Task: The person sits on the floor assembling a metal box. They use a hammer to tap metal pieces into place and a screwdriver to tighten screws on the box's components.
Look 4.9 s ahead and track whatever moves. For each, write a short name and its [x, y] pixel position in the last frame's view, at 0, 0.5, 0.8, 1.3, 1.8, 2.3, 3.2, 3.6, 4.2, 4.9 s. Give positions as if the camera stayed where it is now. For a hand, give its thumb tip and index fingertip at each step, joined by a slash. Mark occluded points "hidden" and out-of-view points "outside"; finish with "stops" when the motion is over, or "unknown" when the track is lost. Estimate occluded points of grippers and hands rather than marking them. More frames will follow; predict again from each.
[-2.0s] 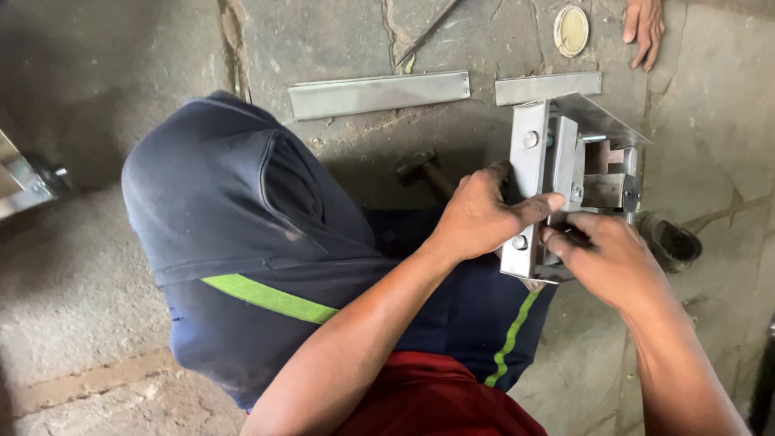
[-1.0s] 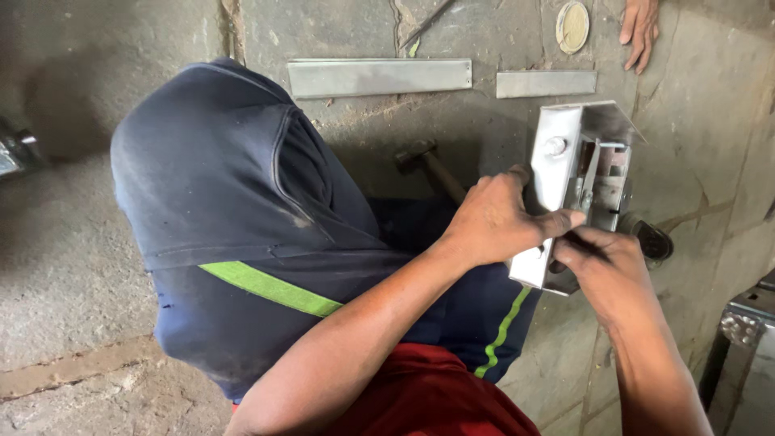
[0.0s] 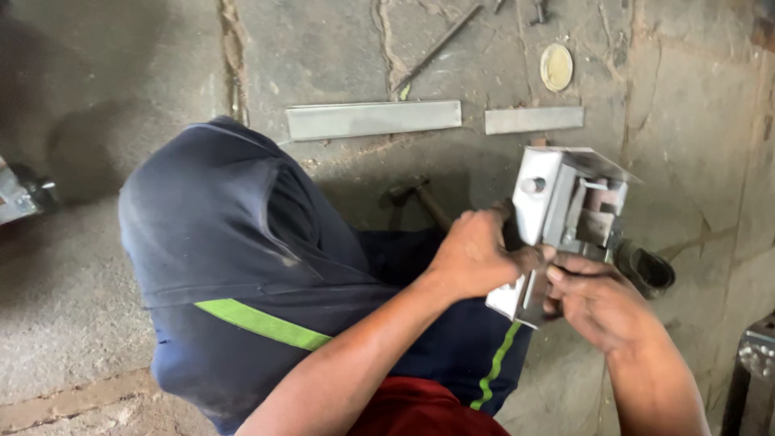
open metal box with lock mechanism: [561, 230] [568, 237] [571, 242] [563, 242] [546, 228] [551, 230] [557, 234] [560, 234] stops
left hand: [549, 253]/[513, 231] [553, 272]/[524, 222] [561, 275]/[524, 211] [556, 268]/[525, 215] [542, 244]/[513, 221] [543, 250]/[516, 227] [545, 250]/[521, 228] [547, 250]/[526, 226] [546, 252]/[522, 230] [543, 251]/[517, 229]
right hand: [554, 277]/[540, 263] [561, 293]/[546, 288] [560, 307]/[548, 306] [554, 296]/[542, 296] [549, 281]/[542, 276] [553, 271]/[535, 262] [556, 275]/[540, 267] [555, 280]/[540, 271] [556, 278]/[543, 273] [559, 281]/[548, 274]

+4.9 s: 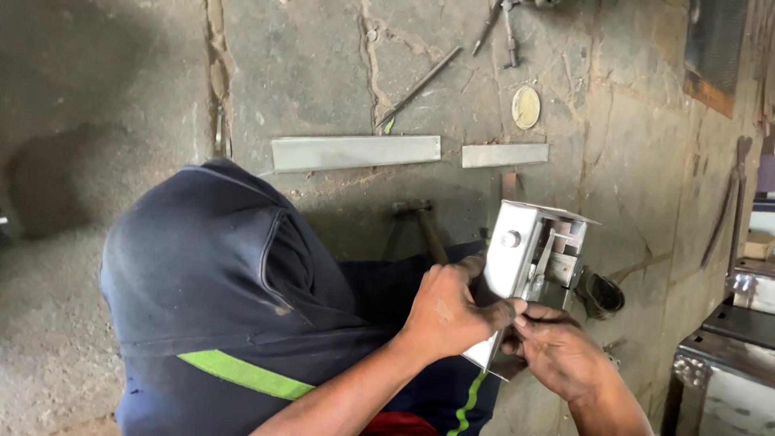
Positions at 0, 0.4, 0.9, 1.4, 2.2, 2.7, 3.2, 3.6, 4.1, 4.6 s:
open metal box with lock mechanism: [530, 282] [520, 277] [526, 275] [521, 278] [519, 274] [507, 272] [511, 275] [520, 280] [540, 286] [527, 271]
left hand: [518, 308]/[491, 280] [512, 305]/[484, 258] [504, 302]/[485, 254] [502, 298]/[482, 252] [499, 302]/[478, 253] [492, 297]/[474, 250] [494, 304]/[473, 265] [496, 308]/[482, 266] [505, 320]/[476, 273] [504, 322]/[470, 311]
right hand: [525, 319]/[514, 312] [536, 329]/[525, 316] [541, 340]/[526, 322] [532, 334]/[523, 320] [533, 327]/[528, 319] [523, 323]/[514, 313] [529, 328]/[516, 317] [531, 342]/[533, 332] [544, 329]/[528, 318] [526, 317]/[507, 305]

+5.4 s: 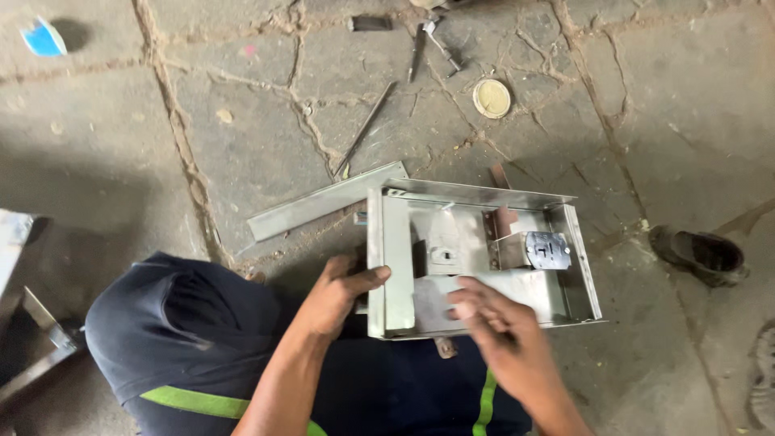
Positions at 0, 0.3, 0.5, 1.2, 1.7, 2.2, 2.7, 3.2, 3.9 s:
open metal box with lock mechanism: [478, 260] [471, 261] [465, 255] [462, 252] [460, 252] [457, 260] [458, 260] [440, 249] [191, 9]
hammer with wooden handle: [444, 348] [444, 348] [444, 348] [444, 348] [444, 348] [444, 348] [444, 348] [444, 348] [375, 302]
left hand: [384, 271]/[376, 258] [371, 261]/[373, 235] [382, 251]/[370, 222] [396, 257]/[333, 201] [389, 255]/[333, 203] [385, 258]/[337, 199] [383, 258]/[336, 205] [376, 250]/[324, 196] [96, 99]/outside
right hand: [466, 310]/[463, 280] [493, 334]/[501, 312] [484, 337]/[492, 316] [467, 341]/[483, 312] [438, 280]/[434, 213] [428, 276]/[426, 205] [429, 270]/[456, 233] [542, 274]/[560, 270] [383, 247]/[400, 218]

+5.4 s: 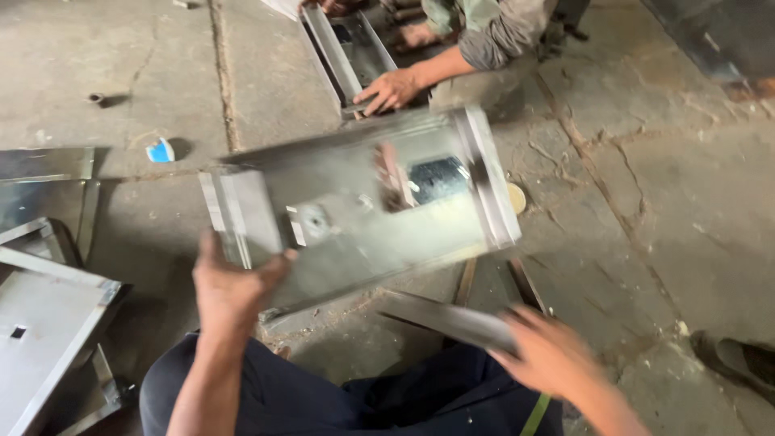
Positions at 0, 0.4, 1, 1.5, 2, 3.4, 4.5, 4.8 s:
open metal box with lock mechanism: [363, 212] [462, 315] [470, 363] [483, 371] [484, 374] [501, 383] [478, 372] [487, 389]
long metal strip: [466, 325] outside [725, 376] [490, 362] [471, 368] [532, 328] [541, 315] [548, 318]
left hand: [288, 253]/[248, 229] [387, 322]/[342, 269] [393, 348]/[360, 283] [408, 358]/[363, 302] [403, 365]/[360, 297] [414, 361]/[396, 278] [402, 359]/[395, 281] [407, 367]/[392, 276]
right hand: [493, 351]/[498, 312] outside [734, 400]/[670, 391] [493, 394]/[466, 384] outside/[472, 384] [508, 368]/[519, 315] [599, 410]/[625, 378] [593, 405]/[621, 374]

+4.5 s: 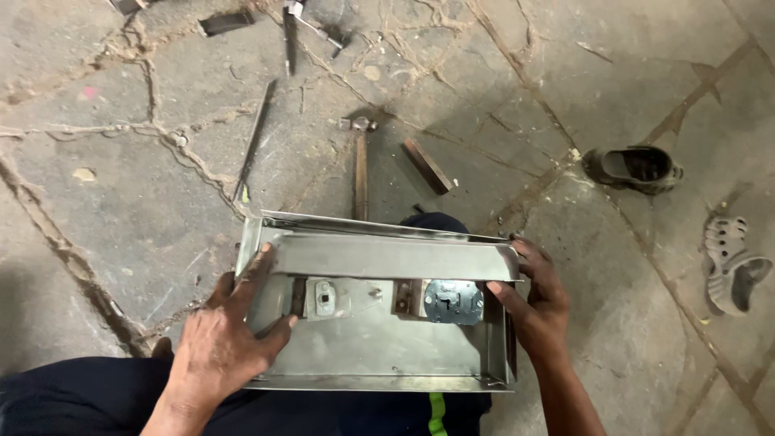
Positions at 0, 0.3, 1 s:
open metal box with lock mechanism: [381, 305] [394, 319] [393, 325]
long metal strip: [394, 259] [405, 260] [406, 270]
left hand: [295, 322]/[262, 239] [301, 330]/[252, 237] [296, 338]/[269, 257]

